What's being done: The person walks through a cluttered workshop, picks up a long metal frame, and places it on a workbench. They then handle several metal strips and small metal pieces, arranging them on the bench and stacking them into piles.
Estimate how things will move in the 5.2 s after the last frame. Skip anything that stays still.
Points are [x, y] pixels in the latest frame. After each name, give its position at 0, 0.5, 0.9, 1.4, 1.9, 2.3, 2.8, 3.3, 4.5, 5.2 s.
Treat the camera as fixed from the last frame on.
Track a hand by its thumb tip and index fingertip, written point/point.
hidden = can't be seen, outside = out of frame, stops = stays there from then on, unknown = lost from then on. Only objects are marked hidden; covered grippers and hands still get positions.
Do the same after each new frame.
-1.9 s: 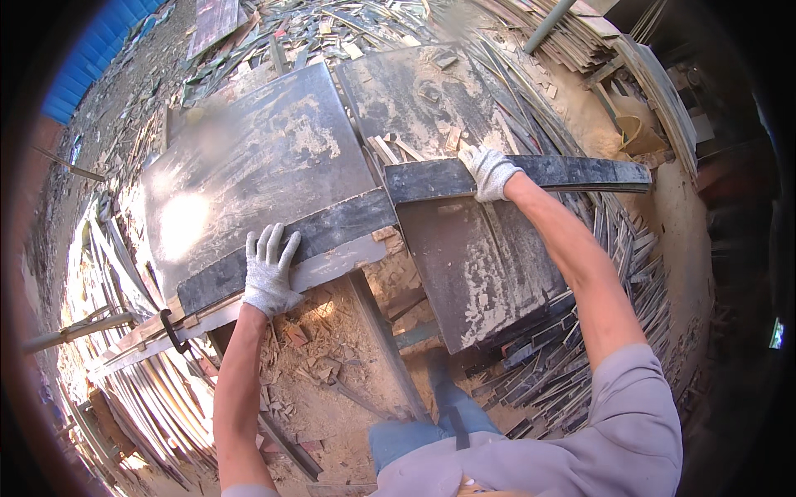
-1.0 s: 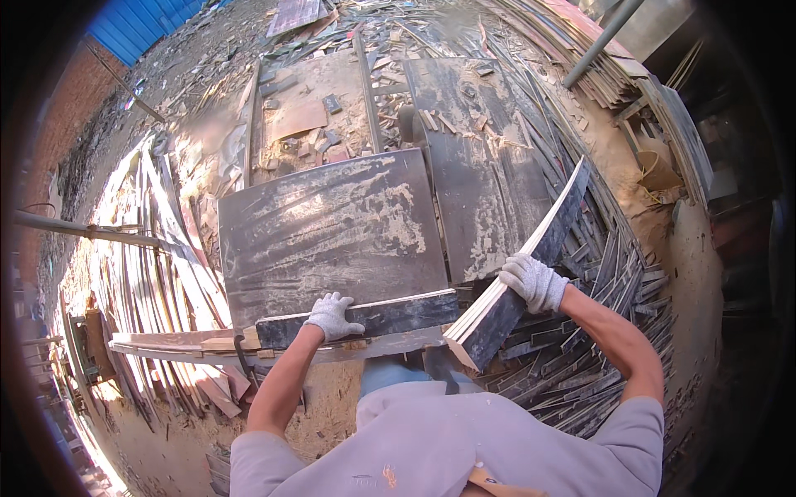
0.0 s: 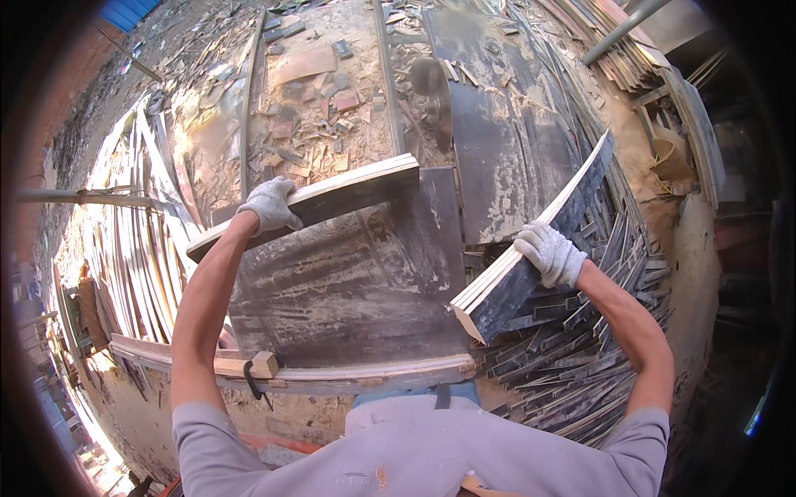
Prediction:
bundle of cut black plywood strips: [305, 203] [310, 222] stops
long bundle of black plywood strips: [535, 252] [534, 246] [526, 263] [517, 283] [459, 304] [422, 318] [438, 306] [446, 306] [434, 342] [425, 346]
left hand: [296, 227]/[293, 197] [304, 228]/[295, 198] [564, 462]/[632, 457] outside outside [266, 357]/[266, 345] [266, 350]/[273, 344] [262, 352]/[271, 353] [363, 356]/[352, 336] [353, 360]/[345, 339]
right hand: [540, 273]/[516, 244] [536, 266]/[512, 241] [506, 284]/[481, 260] [502, 305]/[479, 276] [429, 327]/[399, 305] [373, 348]/[348, 326] [486, 304]/[461, 257] [531, 276]/[506, 245] [523, 330]/[507, 302] [517, 337]/[499, 309]

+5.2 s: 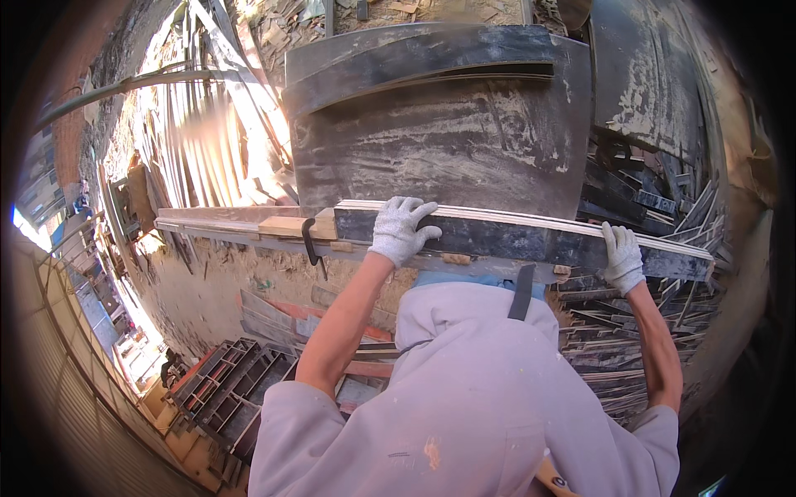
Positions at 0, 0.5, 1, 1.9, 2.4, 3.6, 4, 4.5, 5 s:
long bundle of black plywood strips: [522, 236] [524, 243] [550, 244] [560, 235] [536, 225] [536, 231] [563, 230] stops
sliding saw table with fence: [435, 137] [435, 137] [435, 137] [455, 116] [432, 113] [442, 127] [467, 114] [467, 119] [472, 122]
left hand: [437, 233]/[434, 206] [435, 236]/[428, 204] [424, 234]/[421, 203] [483, 231]/[478, 204] [480, 219]/[463, 195] [470, 212]/[460, 204] [463, 202]/[453, 201] [483, 224]/[471, 196] [498, 227]/[488, 205]
right hand: [611, 262]/[605, 222] [616, 267]/[613, 228] [622, 257]/[621, 224] [622, 251]/[624, 218] [624, 251]/[626, 216] [625, 252]/[629, 218] [628, 244]/[631, 210] stops

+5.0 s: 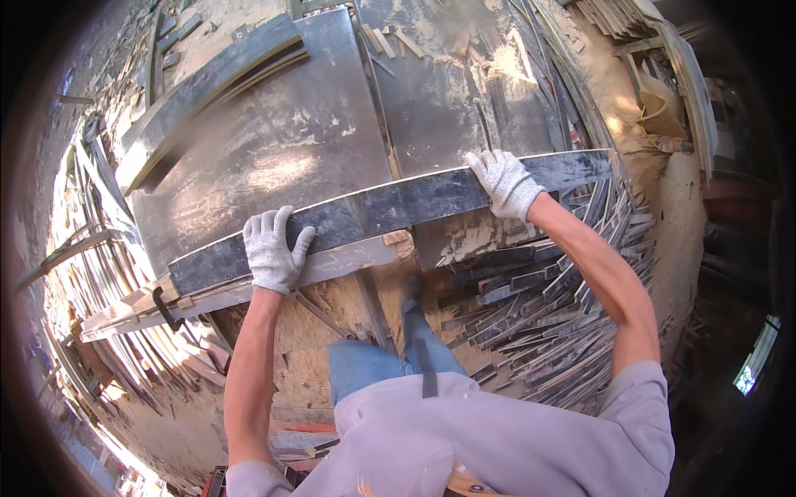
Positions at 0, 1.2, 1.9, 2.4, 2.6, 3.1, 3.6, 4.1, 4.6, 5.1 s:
long bundle of black plywood strips: [393, 205] [390, 198] [511, 167] [545, 256] [549, 300] [556, 361] [518, 379] [412, 395] [388, 398] [369, 405]
bundle of cut black plywood strips: hidden hidden [293, 256] [258, 284] [246, 281] [297, 427] [133, 290] [122, 320] stops
sliding saw table with fence: [267, 143] [254, 143] [253, 135] [243, 156] [249, 170] [269, 281] [283, 314] stops
left hand: [309, 229]/[289, 208] [307, 220]/[286, 206] [304, 208]/[281, 195] [322, 241]/[288, 207] [298, 279]/[262, 227] [336, 401]/[298, 375] [206, 249]/[181, 243] [270, 393]/[253, 356] [257, 406]/[245, 383] [352, 423]/[335, 394]
right hand: [496, 194]/[469, 153] [496, 184]/[476, 149] [492, 180]/[475, 143] [542, 288]/[562, 248] [541, 332]/[564, 286] [541, 394]/[574, 343] [522, 407]/[541, 365] [385, 401]/[363, 357] [508, 328]/[556, 292] [523, 324]/[526, 349]

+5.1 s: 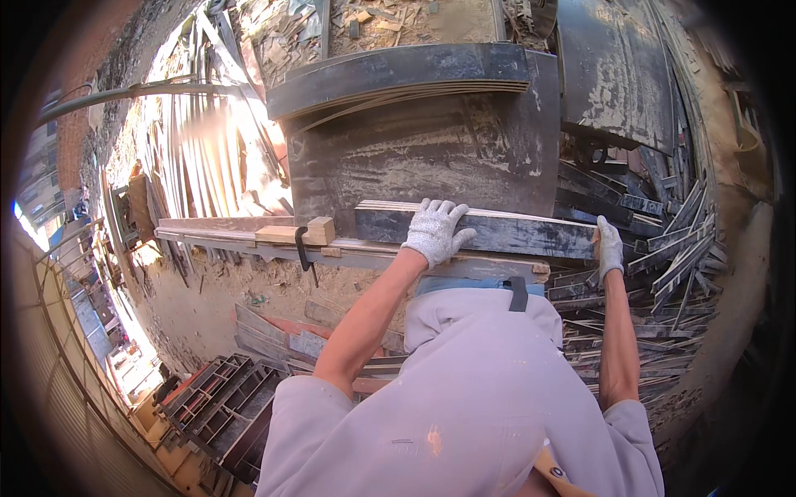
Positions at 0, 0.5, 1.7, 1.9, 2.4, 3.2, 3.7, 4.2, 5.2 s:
long bundle of black plywood strips: [479, 231] [447, 239] [472, 229] [482, 226] [488, 221] [492, 213] [488, 208] [469, 201] [484, 241]
stack of small plywood offcuts: hidden hidden hidden hidden hidden hidden hidden [593, 225] [624, 103]
sliding saw table with fence: [420, 152] [420, 152] [437, 131] [443, 119] [441, 97] [427, 88] [425, 82] [420, 75] [451, 111]
left hand: [470, 233]/[462, 209] [431, 238]/[424, 213] [467, 231]/[461, 205] [468, 223]/[461, 200] [483, 216]/[471, 194] [474, 209]/[461, 188] [470, 201]/[456, 181] [466, 188]/[451, 170] [487, 240]/[476, 217]
right hand: [600, 214]/[596, 236] [572, 218]/[565, 233] [580, 217]/[593, 215] [500, 273]/[509, 235] [507, 232]/[510, 206] [499, 223]/[503, 196] [495, 215]/[499, 188] [563, 249]/[574, 243] [629, 119]/[637, 77]

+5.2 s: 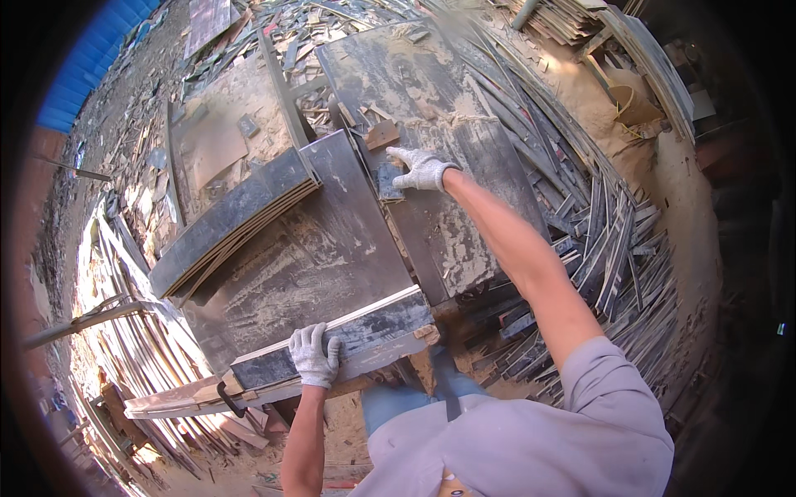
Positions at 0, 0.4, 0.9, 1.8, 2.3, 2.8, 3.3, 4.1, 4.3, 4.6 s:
stack of small plywood offcuts: [391, 178] [429, 223] [422, 276] [284, 371] [273, 380] [257, 403] [263, 385] [254, 394] [250, 406] [263, 426]
sliding saw table with fence: [296, 261] [301, 264] [296, 279] stops
left hand: [337, 340]/[322, 326] [337, 342]/[324, 327] [395, 331]/[332, 284] [279, 421]/[251, 338] [249, 382]/[252, 344] [215, 391]/[239, 362] [231, 397]/[243, 355] [223, 400]/[225, 361] [207, 416]/[234, 372] [224, 422]/[250, 396]
right hand: [398, 186]/[392, 150] [429, 239]/[439, 210] [442, 261]/[412, 271] [317, 365]/[315, 354] [286, 404]/[294, 368] [343, 305]/[323, 296] [271, 403]/[274, 372] [268, 389]/[268, 393] [262, 398]/[265, 409] [260, 426]/[283, 435]

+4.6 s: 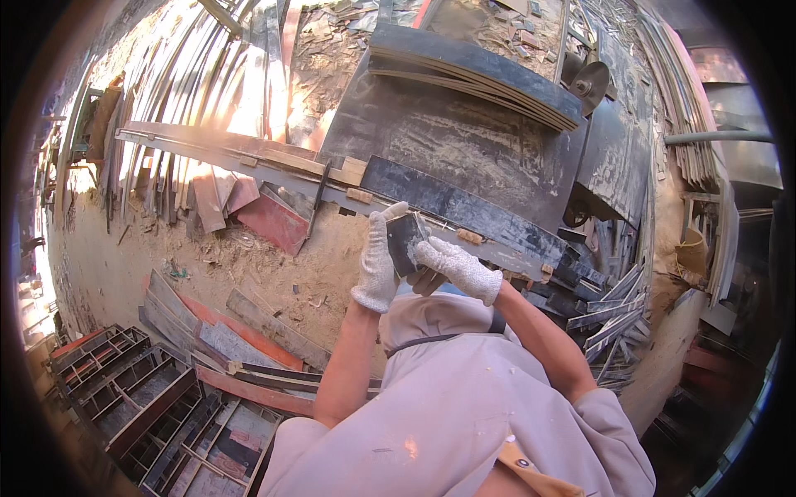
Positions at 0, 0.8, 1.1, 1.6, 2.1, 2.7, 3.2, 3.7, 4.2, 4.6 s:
stack of small plywood offcuts: [409, 245] [433, 236] [451, 233] [468, 236] [480, 241] [468, 243] [483, 241] [509, 243] [559, 251] [569, 264]
left hand: [370, 215]/[405, 207] [409, 220]/[438, 194] [429, 210]/[444, 196] [448, 188]/[475, 198] [451, 188]/[488, 201] [452, 211]/[479, 198] [462, 193]/[489, 200] [481, 189]/[527, 198] [542, 212]/[561, 222] [580, 222]/[585, 231]
right hand: [417, 245]/[411, 263] [439, 248]/[435, 260] [474, 251]/[482, 235] [539, 242]/[543, 221] [498, 247]/[500, 235] [473, 262]/[482, 234] [472, 266]/[502, 232] [507, 274]/[532, 248] [593, 249]/[580, 240] [581, 262]/[579, 256]

